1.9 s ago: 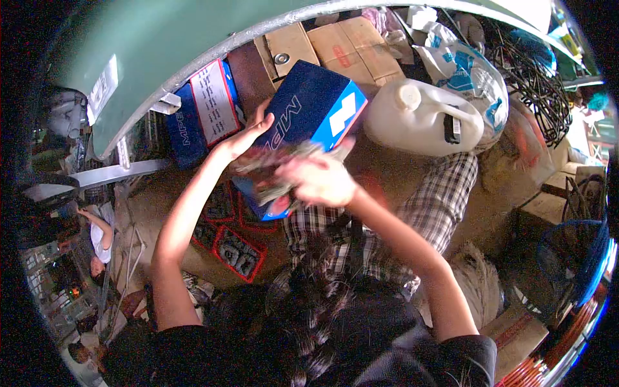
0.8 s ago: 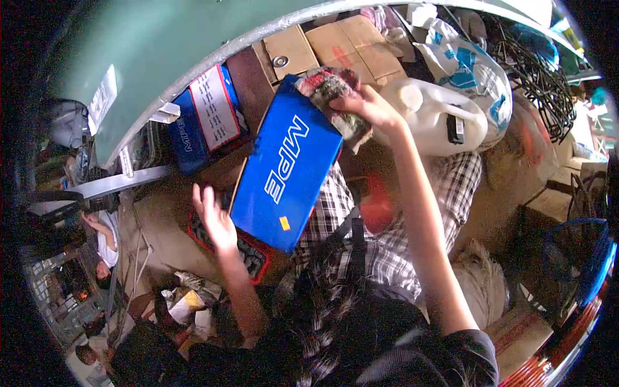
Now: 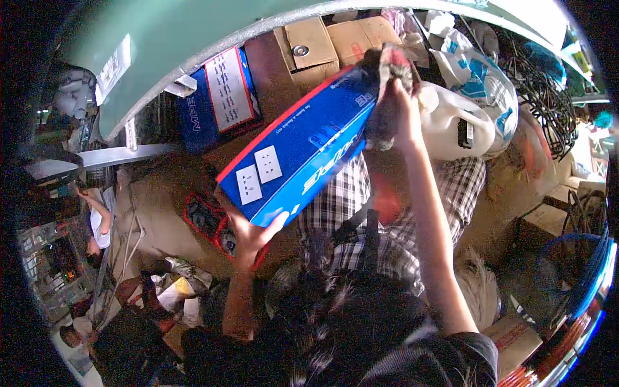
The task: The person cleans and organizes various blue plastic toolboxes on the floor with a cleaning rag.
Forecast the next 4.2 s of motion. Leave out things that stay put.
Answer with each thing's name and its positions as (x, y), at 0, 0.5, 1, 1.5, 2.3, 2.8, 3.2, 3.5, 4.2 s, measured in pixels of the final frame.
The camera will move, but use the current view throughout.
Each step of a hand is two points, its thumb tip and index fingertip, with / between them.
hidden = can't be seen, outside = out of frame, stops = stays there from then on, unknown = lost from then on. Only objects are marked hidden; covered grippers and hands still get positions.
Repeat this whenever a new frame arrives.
blue MPE cardboard box: (305, 147) (353, 120) (313, 132) (309, 137) (338, 139) (336, 141) stops
dirty patterned cleaning rag: (389, 82) (265, 152) (394, 98) (350, 101) (369, 108) (366, 108) stops
left hand: (282, 215)/(226, 180) (286, 215)/(269, 174) (263, 180)/(252, 153) (306, 191)/(315, 181) (288, 105)/(267, 97) (300, 84)/(294, 89) (290, 87)/(287, 91) (294, 86)/(291, 89) (293, 87)/(283, 89)
right hand: (399, 83)/(384, 85) (276, 184)/(253, 156) (408, 90)/(387, 87) (330, 153)/(354, 113) (368, 151)/(372, 114) (366, 152)/(369, 116) stops

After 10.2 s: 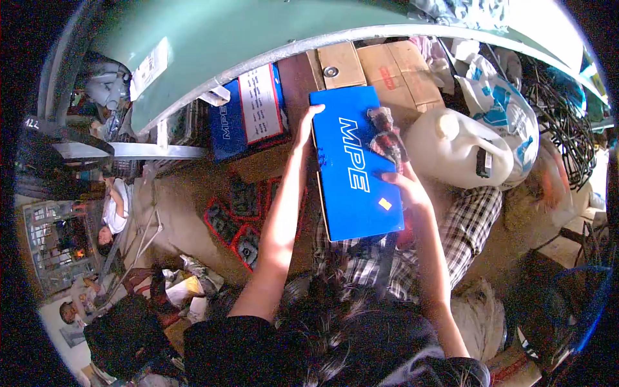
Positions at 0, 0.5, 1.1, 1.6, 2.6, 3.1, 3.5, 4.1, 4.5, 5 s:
blue MPE cardboard box: (355, 162) (356, 162) (357, 162) (357, 162) (343, 161) (345, 163) (346, 156) (257, 121) (246, 111) (249, 112)
dirty patterned cleaning rag: (386, 135) (385, 135) (385, 136) (396, 154) (427, 142) (413, 166) (365, 209) (458, 210) (462, 215) (468, 225)
left hand: (319, 105)/(328, 106) (321, 103)/(330, 104) (319, 105)/(329, 104) (306, 117)/(318, 110) (287, 133)/(288, 135) (294, 203)/(301, 191) (299, 204)/(312, 194) (246, 157)/(258, 151) (237, 141)/(243, 139) (267, 189)/(273, 185)
right hand: (385, 177)/(388, 142) (385, 178)/(388, 143) (385, 176)/(388, 143) (407, 185)/(403, 157) (423, 167)/(422, 155) (431, 163)/(419, 156) (376, 234)/(369, 214) (478, 214)/(468, 213) (481, 223)/(472, 214) (495, 230)/(492, 217)

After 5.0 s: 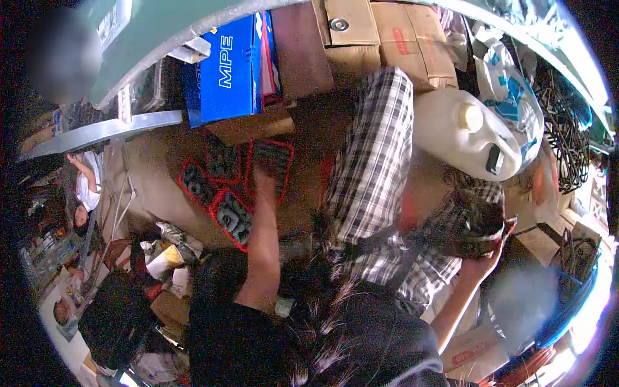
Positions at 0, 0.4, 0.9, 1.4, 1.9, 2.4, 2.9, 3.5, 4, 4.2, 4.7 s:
blue MPE cardboard box: (230, 66) (230, 65) (254, 103) (326, 23) (331, 18) stops
blue MPE cardboard box: (192, 87) (192, 87) (192, 87) (192, 87) (192, 87) (192, 87) (192, 87) (204, 79) (196, 77) (192, 82) (197, 175)
dirty patterned cleaning rag: (476, 227) (470, 225) (472, 236) (474, 246) (479, 255) (489, 232) (483, 222) (468, 224) (479, 221) (477, 225) (481, 218)
left hand: (251, 157)/(257, 151) (224, 103)/(235, 96) (242, 162)/(255, 144) (306, 49)/(319, 45) (316, 26)/(301, 41) (334, 183)/(327, 160) (188, 117)/(203, 111) (184, 122)/(197, 105) (189, 107)/(198, 101) (178, 108)/(190, 105) (193, 220)/(201, 208)
right hand: (502, 241)/(499, 223) (494, 237)/(488, 221) (498, 248)/(492, 233) (491, 263)/(488, 248) (493, 276)/(493, 260) (502, 252)/(500, 236) (498, 243)/(496, 228) (491, 240)/(486, 225) (500, 237)/(492, 219) (496, 240)/(490, 225) (501, 231)/(501, 217)

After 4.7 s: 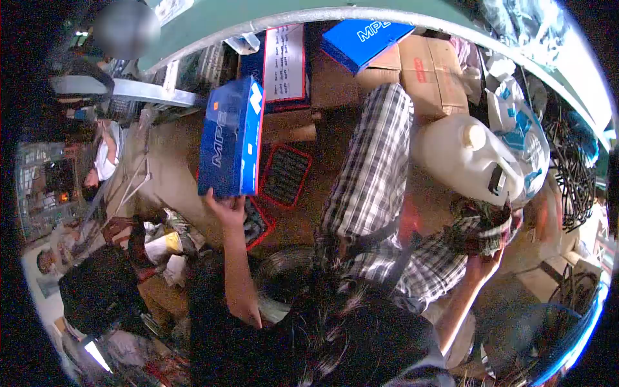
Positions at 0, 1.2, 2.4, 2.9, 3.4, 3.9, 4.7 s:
blue MPE cardboard box: (229, 138) (407, 137) (388, 137) (392, 138) (385, 138) (392, 132) (391, 122)
dirty patterned cleaning rag: (481, 230) (504, 262) (501, 104) (482, 108) (439, 176) (452, 150) (492, 141)
left hand: (209, 190)/(218, 184) (353, 157)/(353, 145) (328, 168)/(335, 154) (325, 165)/(337, 153) (310, 163)/(330, 154) (302, 122)/(321, 121) (367, 143)/(369, 132)
right hand: (500, 242)/(500, 231) (522, 270)/(523, 251) (502, 95)/(500, 79) (487, 103)/(493, 91) (473, 169)/(458, 149) (439, 147)/(449, 131) (498, 153)/(503, 143)

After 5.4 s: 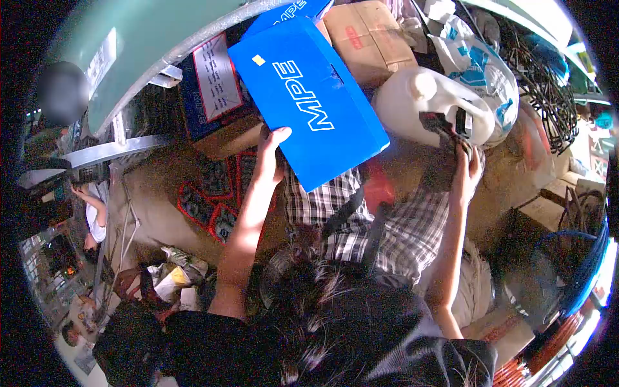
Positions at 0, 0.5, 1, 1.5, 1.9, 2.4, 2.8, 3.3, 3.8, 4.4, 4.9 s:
blue MPE cardboard box: (309, 102) (319, 128) (340, 129) (331, 131) (326, 127) (329, 124) (330, 126) (319, 124) (333, 119) (324, 129) (318, 131)
dirty patterned cleaning rag: (443, 150) (447, 160) (370, 67) (345, 39) (371, 150) (366, 125) (354, 145) (353, 140) (357, 112) stops
left hand: (285, 128)/(291, 121) (281, 156)/(290, 139) (305, 152)/(307, 130) (289, 147)/(297, 143) (291, 145)/(279, 104) (357, 184)/(314, 113) (331, 181)/(312, 103) (343, 176)/(336, 116) (353, 167)/(336, 108) (350, 165)/(333, 106) (340, 166)/(324, 112)
right hand: (462, 147)/(461, 142) (465, 152)/(467, 147) (371, 59)/(372, 45) (360, 43)/(356, 31) (370, 141)/(369, 125) (339, 164)/(367, 125) (351, 158)/(361, 131) (349, 159)/(352, 138) (366, 156)/(379, 105) (363, 146)/(370, 111) (358, 147)/(366, 113)

